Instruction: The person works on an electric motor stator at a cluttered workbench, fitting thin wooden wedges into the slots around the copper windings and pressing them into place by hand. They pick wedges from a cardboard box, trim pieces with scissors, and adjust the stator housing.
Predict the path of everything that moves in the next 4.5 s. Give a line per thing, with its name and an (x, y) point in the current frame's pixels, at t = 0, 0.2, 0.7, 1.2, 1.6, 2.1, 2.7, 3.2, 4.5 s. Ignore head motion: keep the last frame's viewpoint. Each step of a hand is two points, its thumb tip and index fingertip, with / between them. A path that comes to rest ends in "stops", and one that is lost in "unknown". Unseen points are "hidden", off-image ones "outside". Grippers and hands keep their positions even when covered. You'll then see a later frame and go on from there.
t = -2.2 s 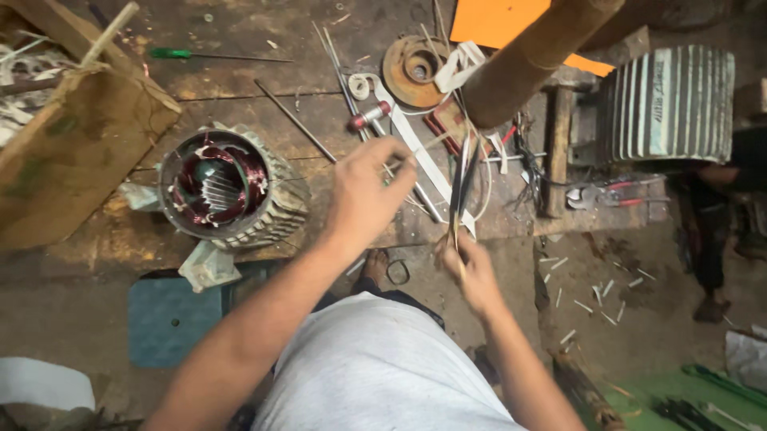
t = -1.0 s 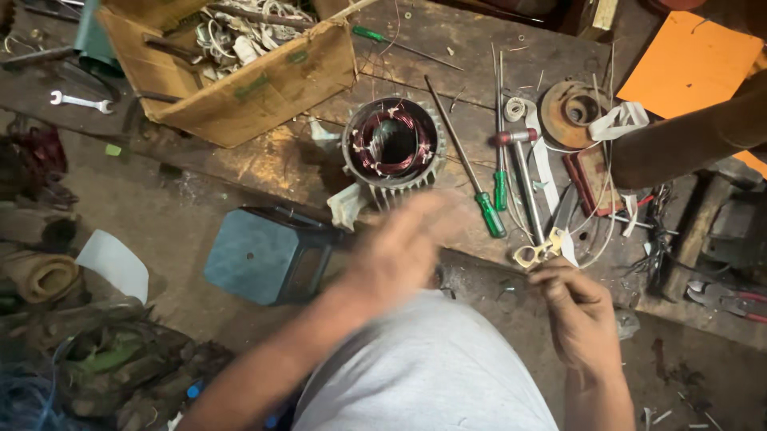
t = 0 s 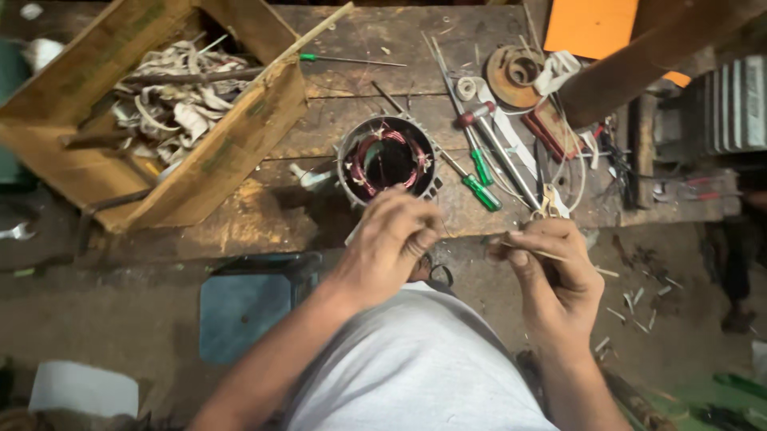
thin cream sleeve piece: (557, 257) (535, 253) (512, 262) (505, 273) (493, 281) (434, 244) (391, 209) (346, 193) (347, 196)
left hand: (443, 233)/(441, 214) (453, 264)/(450, 256) (451, 274)/(447, 264) (446, 276)/(453, 262) (430, 261)/(436, 245) (400, 232)/(407, 222) (392, 220)/(403, 197) (377, 230)/(382, 215) (75, 114)/(89, 120)
right hand: (515, 255)/(515, 240) (497, 259)/(510, 242) (481, 274)/(497, 263) (478, 280)/(495, 269) (469, 273)/(483, 268) (442, 246)/(450, 238) (404, 222)/(412, 215) (411, 296)/(397, 278) (533, 289)/(545, 279)

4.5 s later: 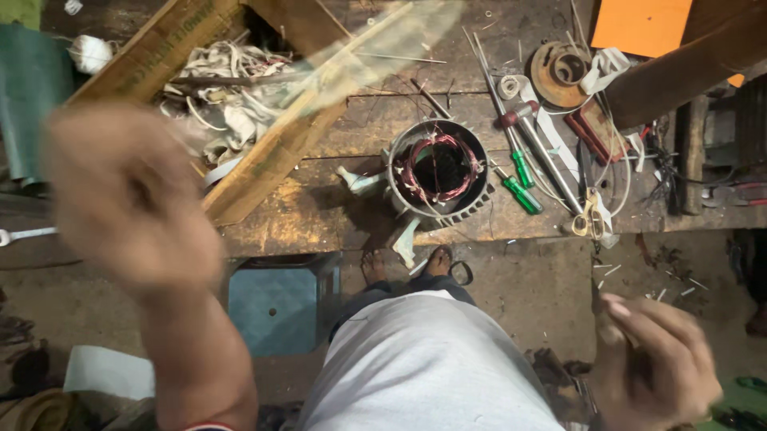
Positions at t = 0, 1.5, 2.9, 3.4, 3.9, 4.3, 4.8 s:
brass-handled scissors: (587, 204) (587, 204) (568, 195) (567, 184) (586, 179) stops
thin cream sleeve piece: hidden hidden (557, 161) (548, 157) (582, 194) (612, 226) (701, 268)
long thin white sleeving: (628, 174) (628, 174) (644, 168) (638, 175) stops
left hand: (179, 129)/(187, 133) (552, 252)/(552, 244) (551, 150)/(540, 152) (556, 154)/(545, 152) (621, 231)/(617, 217) (474, 194)/(484, 169) (550, 233)/(583, 218)
right hand: (605, 306)/(617, 296) (593, 245)/(568, 232) (572, 225)/(601, 229) (574, 207)/(583, 222) (591, 240)/(576, 207) (601, 234)/(592, 227) (650, 259)/(655, 250)

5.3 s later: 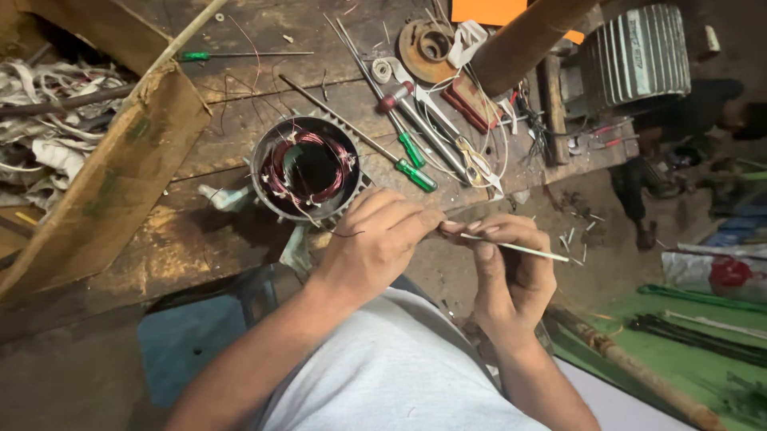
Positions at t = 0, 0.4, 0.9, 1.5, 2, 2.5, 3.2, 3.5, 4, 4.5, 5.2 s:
cardboard box of scraps: (78, 150) (78, 150) (78, 150) (78, 150) (78, 150) (78, 150) (78, 150) (78, 150) (78, 150) (58, 143) (20, 151)
thin cream sleeve piece: (515, 247) (500, 258) (497, 240) (436, 187) (363, 174) (361, 161) stops
left hand: (415, 229)/(436, 215) (408, 233)/(433, 220) (408, 217)/(427, 210) (372, 198)/(400, 158) (364, 205)/(375, 185) (367, 238)/(365, 206) (215, 266)/(203, 255) (64, 244)/(45, 238) outside (128, 269)/(124, 235) (65, 195)/(64, 198)
right hand: (483, 246)/(488, 235) (467, 252)/(473, 244) (460, 230)/(465, 226) (393, 183)/(399, 177) (413, 257)/(409, 250) (424, 257)/(435, 228) (471, 179)/(490, 168) (491, 160)/(502, 159) (508, 197)/(511, 190) (494, 221)/(499, 214) (481, 228)/(485, 221)

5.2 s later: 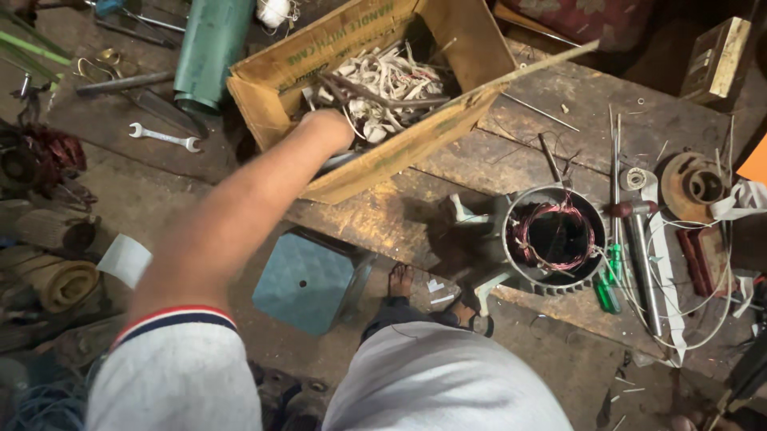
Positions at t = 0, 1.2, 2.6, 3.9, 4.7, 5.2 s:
brass-handled scissors: hidden (680, 343) (552, 296) (509, 307) (580, 301) (585, 304)
thick cream sleeve piece: hidden hidden (480, 201) (424, 212) (480, 314) (517, 381)
cream sleeve offcut: hidden hidden (615, 206) (520, 245) (430, 185) (430, 185)
left hand: (342, 139)/(337, 139) (331, 90)/(327, 98) (474, 230)/(468, 220) (486, 228)/(476, 223) (429, 225)/(421, 222) outside/(637, 400)
right hand: (660, 394)/(662, 388) (633, 385)/(636, 384) (545, 369)/(524, 350) (496, 372)/(530, 359) (579, 327)/(584, 321) (548, 386)/(542, 359)

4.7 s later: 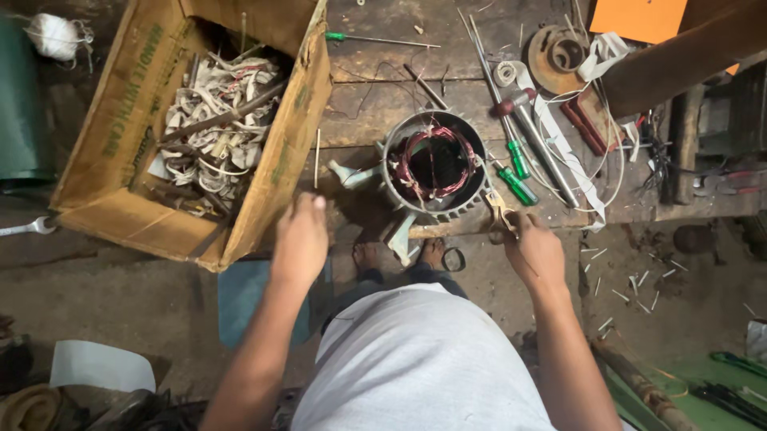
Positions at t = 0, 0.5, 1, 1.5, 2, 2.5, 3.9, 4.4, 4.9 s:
cardboard box of scraps: (204, 132) (204, 132) (204, 132) (204, 132) (204, 132) (204, 132) (63, 394) (47, 238) (61, 212)
thick cream sleeve piece: (413, 261) (465, 308) (565, 262) (533, 269) (441, 220) (421, 208) (414, 201) stops
left hand: (322, 197)/(317, 198) (481, 334)/(508, 283) (490, 268)/(480, 260) (488, 264)/(477, 249) (413, 228)/(436, 208) (414, 214)/(423, 197) outside (150, 272)/(105, 280) (190, 96)/(179, 71)
right hand: (503, 227)/(507, 220) (463, 301)/(447, 279) (545, 267)/(557, 245) (509, 264)/(520, 252) (430, 232)/(445, 225) (505, 279)/(519, 274) (486, 51)/(483, 42) (490, 62)/(494, 54) (631, 188)/(630, 188)

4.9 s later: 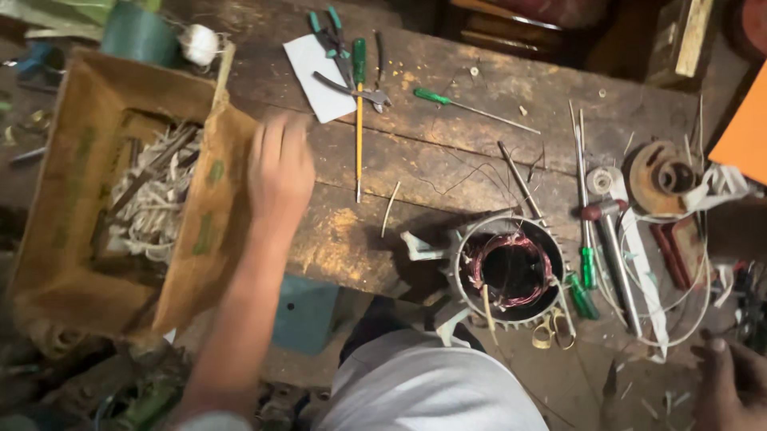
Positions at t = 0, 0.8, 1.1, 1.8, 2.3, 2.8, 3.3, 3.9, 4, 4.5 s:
white paper strip: (319, 78) (322, 96) (351, 105) (351, 105) (351, 105) (351, 105) (351, 105) hidden hidden hidden
thin dark metal blade: hidden hidden hidden (525, 381) (504, 363) (484, 347) (465, 331) (452, 330) (429, 357) (433, 354)
left hand: (296, 137)/(295, 115) (295, 94)/(290, 83) (408, 304)/(407, 302) (418, 340)/(422, 324) (411, 384)/(419, 384) (422, 389)/(426, 393) (441, 370)/(449, 364) (417, 378)/(418, 369) (411, 379)/(416, 371) (409, 390)/(417, 379)
right hand: (717, 347)/(714, 344) outside outside (542, 417)/(546, 400) (468, 358)/(473, 348) (469, 361)/(474, 354) (480, 366)/(482, 350) (469, 368)/(468, 356) (463, 377)/(463, 365) (469, 377)/(471, 367)

